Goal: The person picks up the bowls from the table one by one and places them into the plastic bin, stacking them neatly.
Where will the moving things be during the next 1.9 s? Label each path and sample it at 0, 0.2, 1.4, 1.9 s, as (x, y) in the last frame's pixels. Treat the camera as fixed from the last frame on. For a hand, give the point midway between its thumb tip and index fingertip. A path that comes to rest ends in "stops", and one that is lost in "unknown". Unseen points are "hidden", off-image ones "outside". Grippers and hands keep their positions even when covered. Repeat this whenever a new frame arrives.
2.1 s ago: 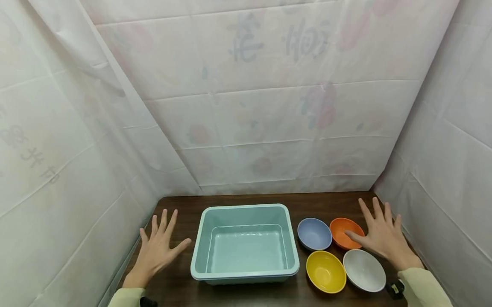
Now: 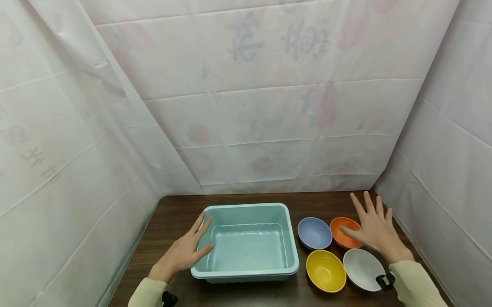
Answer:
right hand: (341, 211) (335, 207) (299, 216) (292, 224)

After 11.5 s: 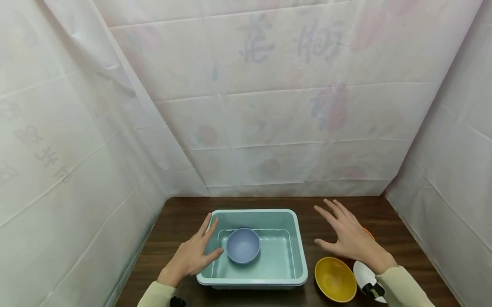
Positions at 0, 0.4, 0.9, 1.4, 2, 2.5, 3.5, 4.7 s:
orange bowl: (357, 241) (357, 241) (357, 241) (357, 241) (357, 241) (356, 239) (337, 210) (298, 200)
right hand: (310, 225) (323, 219) (334, 213) (336, 225) (336, 234) (335, 232) (316, 208) (275, 199)

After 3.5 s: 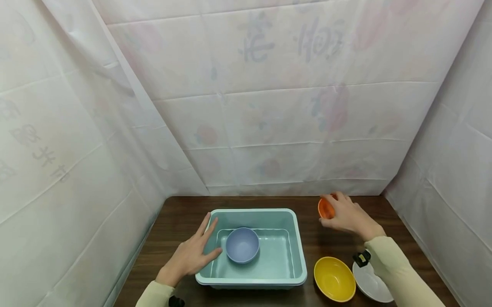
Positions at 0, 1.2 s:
orange bowl: (337, 210) (297, 200)
right hand: (315, 208) (275, 199)

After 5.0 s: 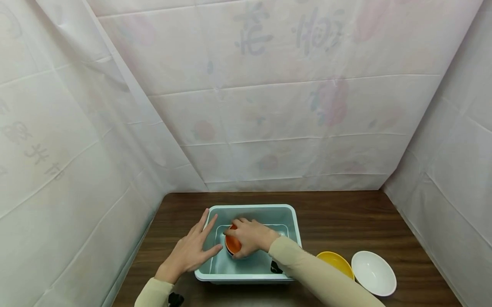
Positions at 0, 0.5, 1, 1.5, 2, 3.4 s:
right hand: (220, 248) (220, 250) (220, 249) (219, 250) (220, 245) (255, 219)

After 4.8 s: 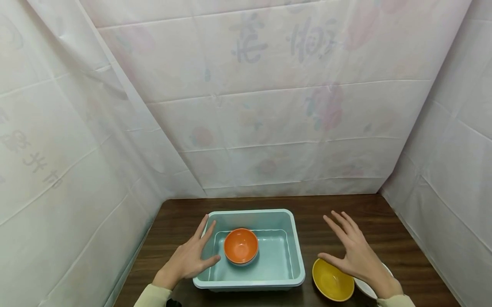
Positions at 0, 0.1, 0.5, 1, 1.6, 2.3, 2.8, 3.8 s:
right hand: (316, 237) (319, 239) (327, 243) (338, 246) (343, 249) (346, 264) (347, 273) (349, 276)

